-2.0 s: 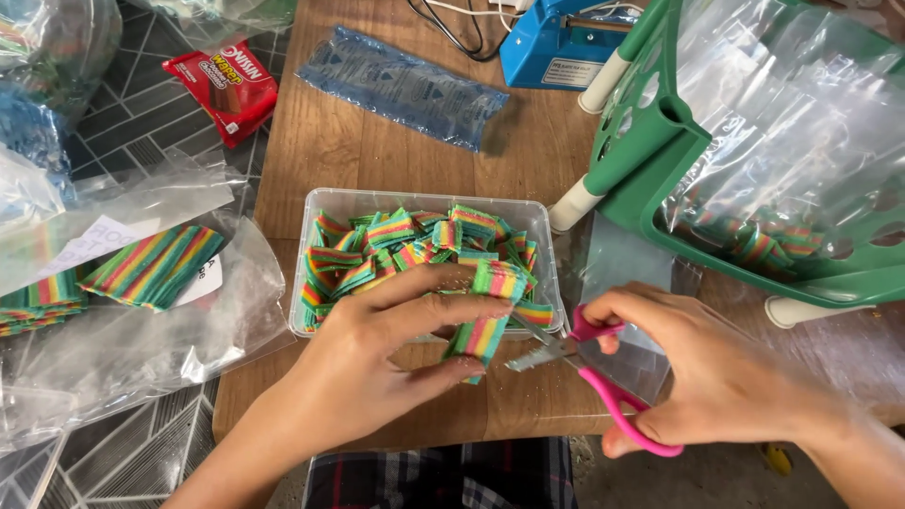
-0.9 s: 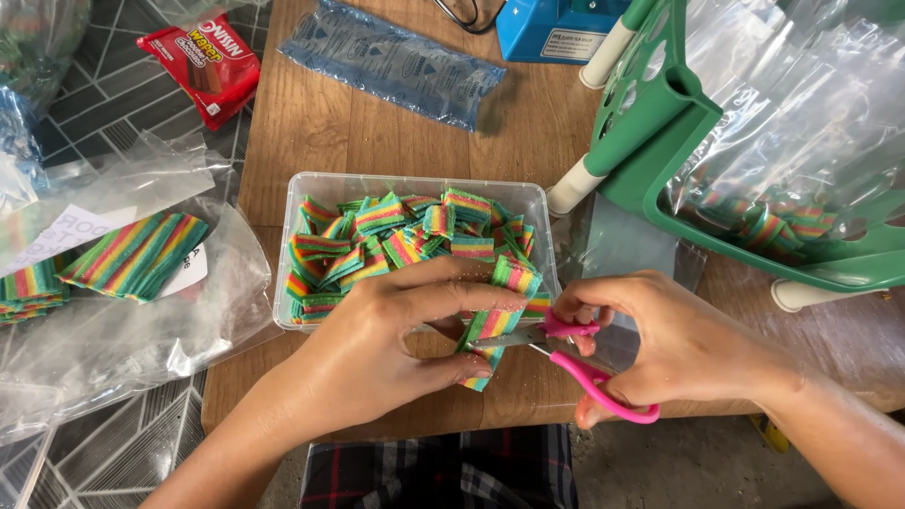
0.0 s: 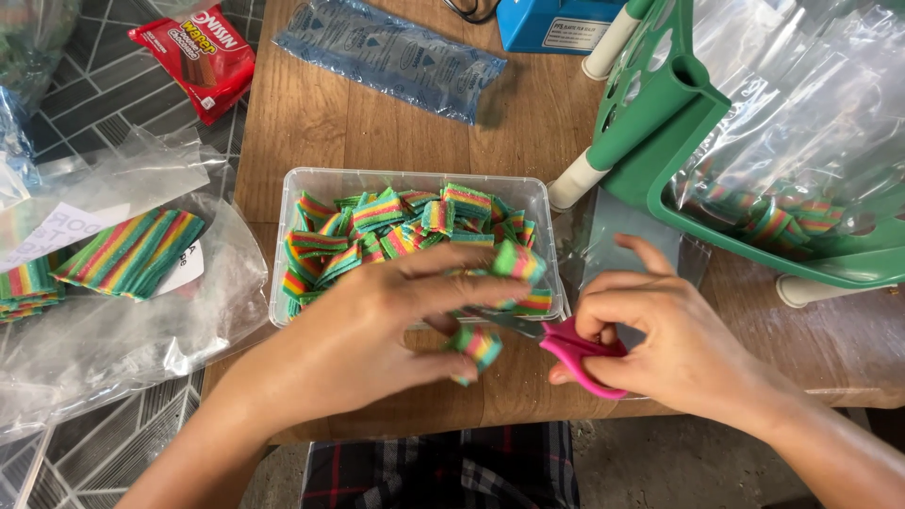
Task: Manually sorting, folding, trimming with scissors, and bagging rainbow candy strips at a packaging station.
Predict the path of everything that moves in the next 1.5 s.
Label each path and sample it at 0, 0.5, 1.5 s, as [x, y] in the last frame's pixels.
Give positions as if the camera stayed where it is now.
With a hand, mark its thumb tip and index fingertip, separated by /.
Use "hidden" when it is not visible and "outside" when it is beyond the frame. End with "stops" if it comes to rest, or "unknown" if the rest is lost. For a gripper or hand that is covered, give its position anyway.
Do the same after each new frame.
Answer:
pink-handled scissors: [554, 336] [739, 324] [730, 313]
left hand: [466, 368]/[522, 295] [352, 275]/[382, 263] [168, 295]/[127, 251]
right hand: [554, 374]/[617, 349] [710, 369]/[762, 315] [770, 318]/[784, 305]

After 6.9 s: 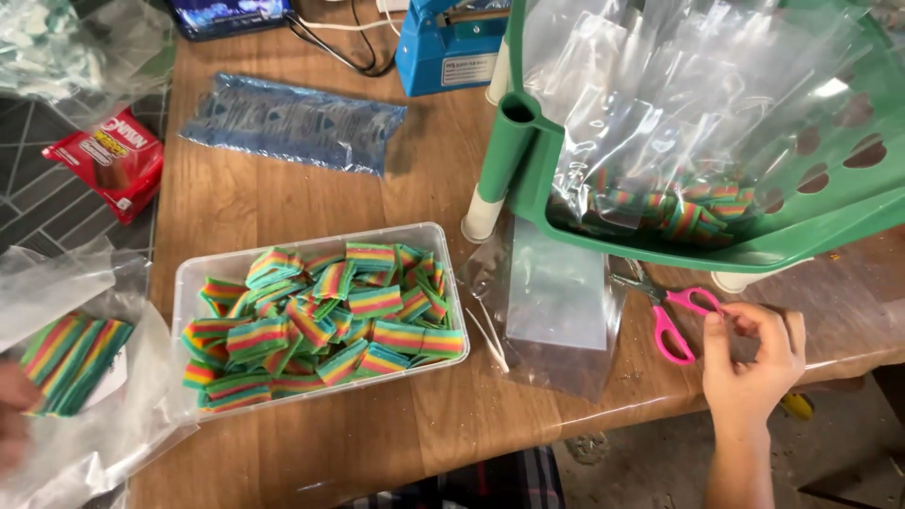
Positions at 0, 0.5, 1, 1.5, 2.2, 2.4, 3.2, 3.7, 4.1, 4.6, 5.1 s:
thick stack of rainbow candy strips: [74, 362] [74, 362] [74, 362] [139, 390] [114, 444] outside outside outside outside outside outside
loose bundle of rainbow candy strips: hidden hidden hidden hidden hidden hidden hidden [108, 501] [102, 448] [91, 474] [91, 474]
left hand: [46, 396]/[41, 410] [216, 500]/[209, 508] outside/[139, 487] [116, 410]/[112, 380] [123, 437]/[106, 436] [121, 504]/[116, 464] outside/[102, 498] outside/[80, 500] [88, 478]/[29, 454] outside/[360, 499] outside
right hand: [719, 313]/[726, 310] [638, 368]/[666, 354] [557, 440]/[568, 410] [593, 465]/[606, 440] outside/[495, 502] outside/[213, 469] outside outside [279, 495]/[278, 449] outside outside/[481, 485]

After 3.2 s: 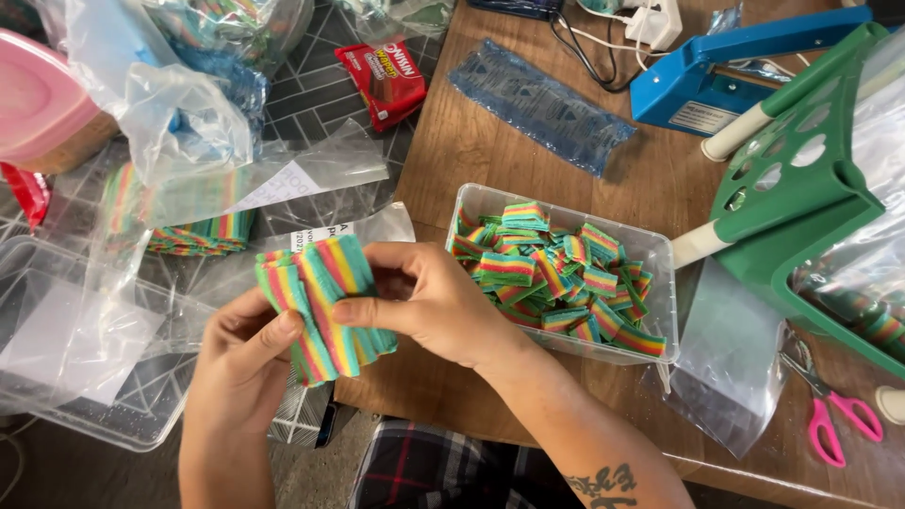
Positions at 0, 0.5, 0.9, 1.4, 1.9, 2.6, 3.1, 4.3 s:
thick stack of rainbow candy strips: [328, 308] [353, 296] [491, 315] [591, 417] [610, 435] outside outside outside
loose bundle of rainbow candy strips: hidden [296, 292] [262, 257] [248, 274] stops
left hand: [297, 319]/[311, 282] [298, 307]/[306, 274] [266, 272]/[234, 231] [555, 407]/[541, 357] [580, 424]/[562, 401] outside outside [579, 508]/[579, 462]
right hand: [333, 314]/[323, 284] [361, 306]/[372, 297] [496, 322]/[494, 291] [578, 403]/[574, 403] [612, 431]/[623, 389] outside outside outside/[614, 508]

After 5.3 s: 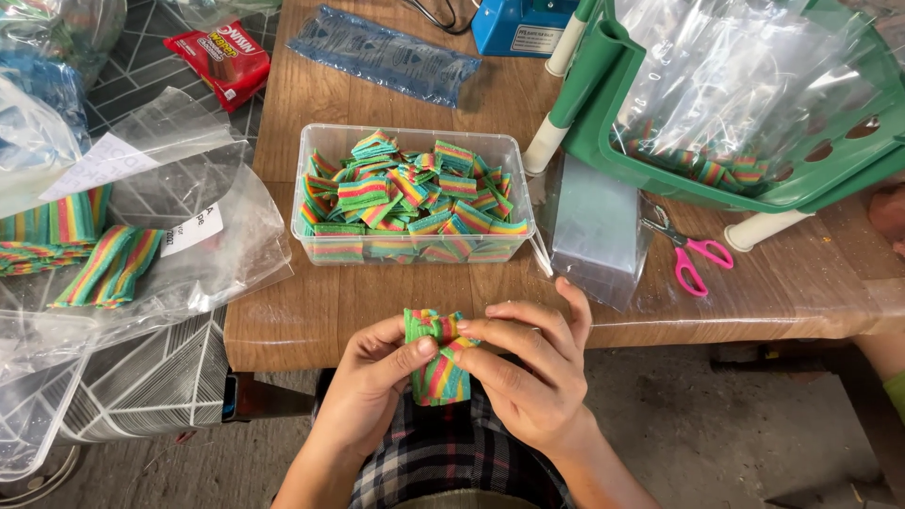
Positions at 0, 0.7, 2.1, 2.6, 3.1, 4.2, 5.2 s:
thick stack of rainbow candy strips: [438, 356] [365, 320] [435, 344] [442, 338] [423, 351] [361, 314] [434, 355]
left hand: [433, 342]/[449, 331] [319, 289]/[330, 264] [433, 352]/[446, 337] [435, 346]/[440, 320] [414, 331]/[435, 334] [340, 294]/[353, 278] [425, 342]/[435, 330]
right hand: [471, 346]/[456, 353] [442, 382]/[449, 395] [453, 344]/[462, 339] [466, 336]/[474, 329] [453, 348]/[451, 353] [483, 396]/[477, 407] [450, 377]/[464, 371]

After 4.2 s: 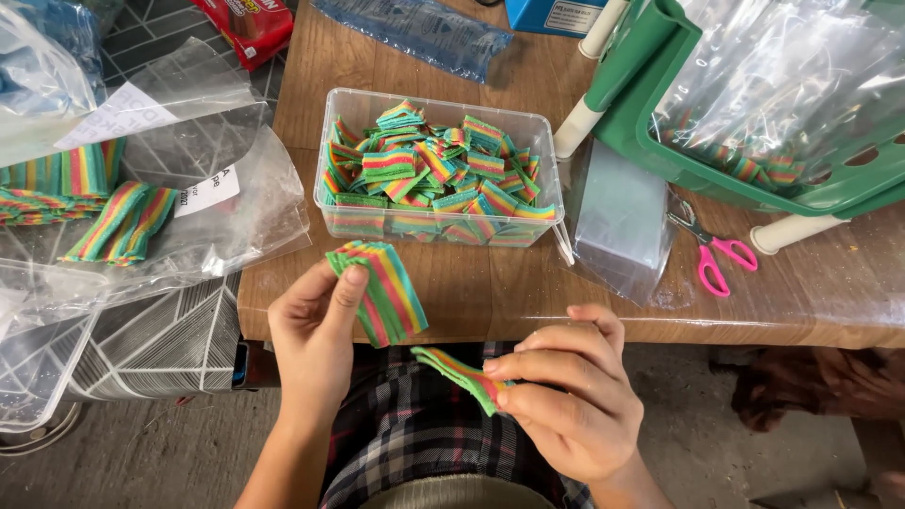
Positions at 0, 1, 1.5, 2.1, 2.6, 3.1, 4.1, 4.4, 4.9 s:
thick stack of rainbow candy strips: [382, 293] [457, 341] [459, 340] [462, 341] [465, 339] [460, 335] [429, 324] [470, 360] [479, 356]
left hand: [359, 271]/[371, 255] [447, 327]/[457, 314] [450, 330]/[464, 315] [456, 334]/[468, 317] [452, 343]/[465, 324] [446, 339]/[453, 312] [417, 305]/[432, 298] [463, 351]/[469, 317] [466, 350]/[470, 335]
right hand: [507, 387]/[500, 398] [475, 365]/[490, 360] [479, 340]/[491, 339] [482, 339]/[493, 337] [479, 339]/[503, 328] [476, 338]/[493, 320] [501, 421]/[519, 422] [486, 360]/[504, 351] [496, 354]/[518, 352]

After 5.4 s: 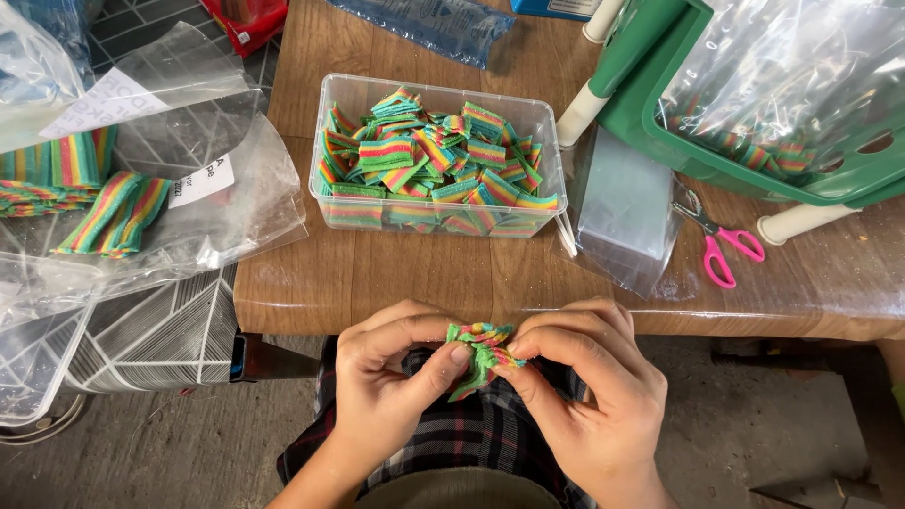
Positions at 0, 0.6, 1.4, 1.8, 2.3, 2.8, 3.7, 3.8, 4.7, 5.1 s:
thick stack of rainbow candy strips: [482, 355] [487, 365] [422, 369] [455, 361] [465, 342] [468, 339] [520, 319] [520, 336] [535, 330] [558, 286]
left hand: [465, 344]/[469, 339] [463, 374]/[469, 353] [334, 263]/[347, 258] [408, 298]/[412, 299] [448, 337]/[451, 329] [451, 338]/[453, 333] [327, 246]/[301, 242] [457, 364]/[422, 314] [518, 352]/[493, 325] [542, 332]/[530, 313]
right hand: [502, 353]/[519, 348] [504, 366]/[518, 331] [499, 425]/[501, 449] [475, 367]/[487, 369] [482, 347]/[502, 336] [482, 337]/[500, 316] [562, 298]/[553, 276] [562, 310]/[551, 284] [553, 321]/[558, 290] [570, 283]/[575, 263]

